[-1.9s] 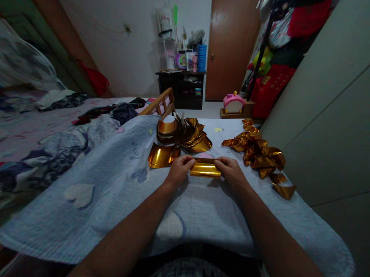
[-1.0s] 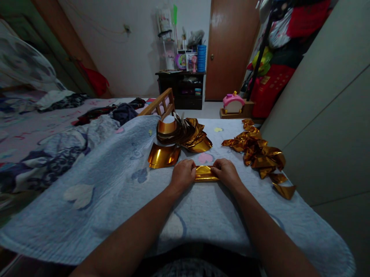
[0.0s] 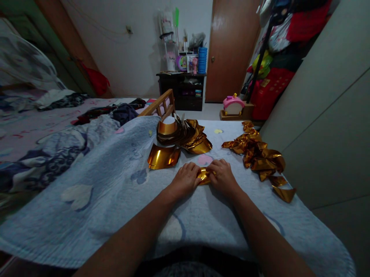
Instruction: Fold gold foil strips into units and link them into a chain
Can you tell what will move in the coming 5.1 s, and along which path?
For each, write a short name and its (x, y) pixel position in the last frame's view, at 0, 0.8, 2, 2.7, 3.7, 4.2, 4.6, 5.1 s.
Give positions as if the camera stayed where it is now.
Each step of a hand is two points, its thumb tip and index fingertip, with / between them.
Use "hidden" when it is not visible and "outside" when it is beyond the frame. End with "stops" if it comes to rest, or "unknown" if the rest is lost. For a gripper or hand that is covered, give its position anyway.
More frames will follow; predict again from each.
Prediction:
left hand: (200, 178)/(200, 174) (197, 184)/(201, 175) (194, 185)/(200, 175) (196, 186)/(200, 178) (196, 180)/(197, 183) stops
right hand: (210, 172)/(206, 173) (200, 179)/(202, 175) (222, 182)/(219, 171) (207, 183)/(205, 182) (214, 180)/(210, 181) (212, 178)/(210, 184) stops

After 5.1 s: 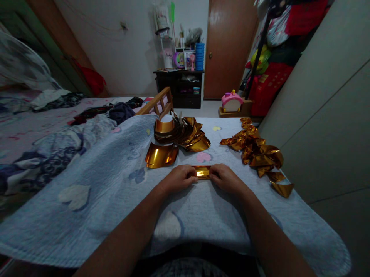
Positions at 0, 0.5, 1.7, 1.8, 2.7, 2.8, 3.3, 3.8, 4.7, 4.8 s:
right hand: (211, 175)/(210, 179) (212, 175)/(210, 176) (212, 173)/(209, 176) (212, 173)/(209, 176) (210, 175)/(206, 176) (209, 175)/(206, 176) (198, 175)/(206, 173) (208, 175)/(216, 165) (218, 169)/(213, 166) (217, 168)/(213, 167)

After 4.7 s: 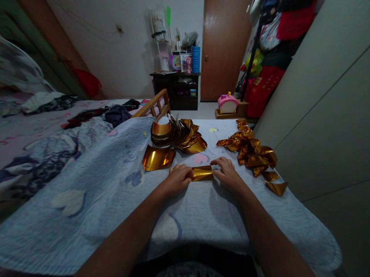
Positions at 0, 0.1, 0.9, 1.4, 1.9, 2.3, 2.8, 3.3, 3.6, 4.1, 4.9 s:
gold foil sheet with white backing: (201, 173) (201, 174) (203, 173) (200, 161) (199, 164) (200, 168) (197, 173) stops
left hand: (189, 179)/(192, 180) (190, 179)/(193, 180) (194, 179)/(198, 179) (202, 185)/(205, 168) (194, 168)/(199, 167) (193, 170)/(196, 162) (190, 169)/(189, 163) (188, 173)/(194, 171) (190, 176)/(197, 176) (189, 177)/(196, 178) (196, 191)/(197, 179)
right hand: (215, 170)/(210, 167) (214, 169)/(210, 168) (207, 175)/(211, 176) (203, 179)/(199, 168) (206, 171)/(205, 166) (210, 164)/(210, 166) (209, 168)/(209, 167) (207, 172)/(204, 173) (204, 181)/(201, 176) (210, 190)/(202, 179) (206, 180)/(201, 178)

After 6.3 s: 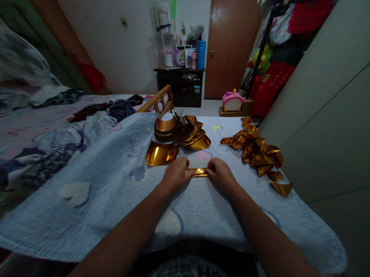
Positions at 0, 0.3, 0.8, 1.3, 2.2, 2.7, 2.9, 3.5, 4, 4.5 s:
gold foil sheet with white backing: (199, 168) (199, 168) (200, 168) (200, 168) (200, 161) (200, 161) (200, 161) (200, 161) (200, 160) (201, 164)
left hand: (192, 171)/(190, 168) (192, 171)/(186, 170) (192, 171)/(190, 165) (193, 171)/(190, 169) (198, 167)/(200, 160) (198, 168)/(199, 161) (198, 168)/(198, 162) (199, 168)/(199, 160) (198, 166)/(198, 158) (196, 165)/(190, 153)
right hand: (207, 170)/(208, 170) (207, 169)/(211, 164) (207, 170)/(211, 164) (207, 169)/(211, 164) (207, 163)/(208, 163) (207, 164)/(207, 162) (207, 164)/(207, 162) (209, 165)/(208, 162) (210, 162)/(209, 163) (210, 163)/(213, 157)

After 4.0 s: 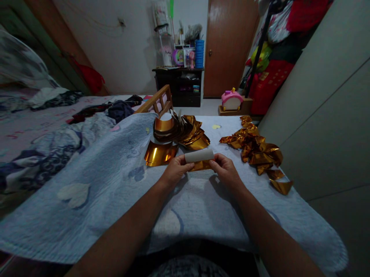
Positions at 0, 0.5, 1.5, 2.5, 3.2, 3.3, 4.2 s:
gold foil sheet with white backing: (199, 160) (200, 163) (200, 166) (200, 168) (199, 170) (199, 170) (202, 169)
left hand: (197, 165)/(197, 157) (195, 164)/(189, 152) (190, 167)/(194, 161) (196, 170)/(197, 171) (195, 174)/(197, 171) (195, 174)/(196, 171) (191, 174)/(197, 172)
right hand: (209, 161)/(208, 162) (210, 163)/(212, 156) (210, 167)/(209, 160) (204, 168)/(204, 170) (198, 169)/(204, 168) (199, 169)/(205, 168) (217, 169)/(216, 164)

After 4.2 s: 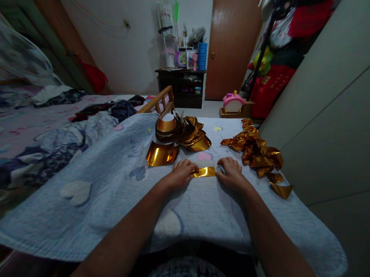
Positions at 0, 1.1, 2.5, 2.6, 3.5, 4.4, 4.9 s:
gold foil sheet with white backing: (203, 171) (202, 163) stops
left hand: (192, 175)/(198, 173) (198, 172)/(192, 150) (201, 164)/(199, 162) (199, 162)/(198, 161) (195, 159)/(196, 158) stops
right hand: (217, 171)/(217, 166) (210, 166)/(207, 161) (207, 166)/(204, 166) (207, 166)/(205, 167) (207, 168)/(205, 168) stops

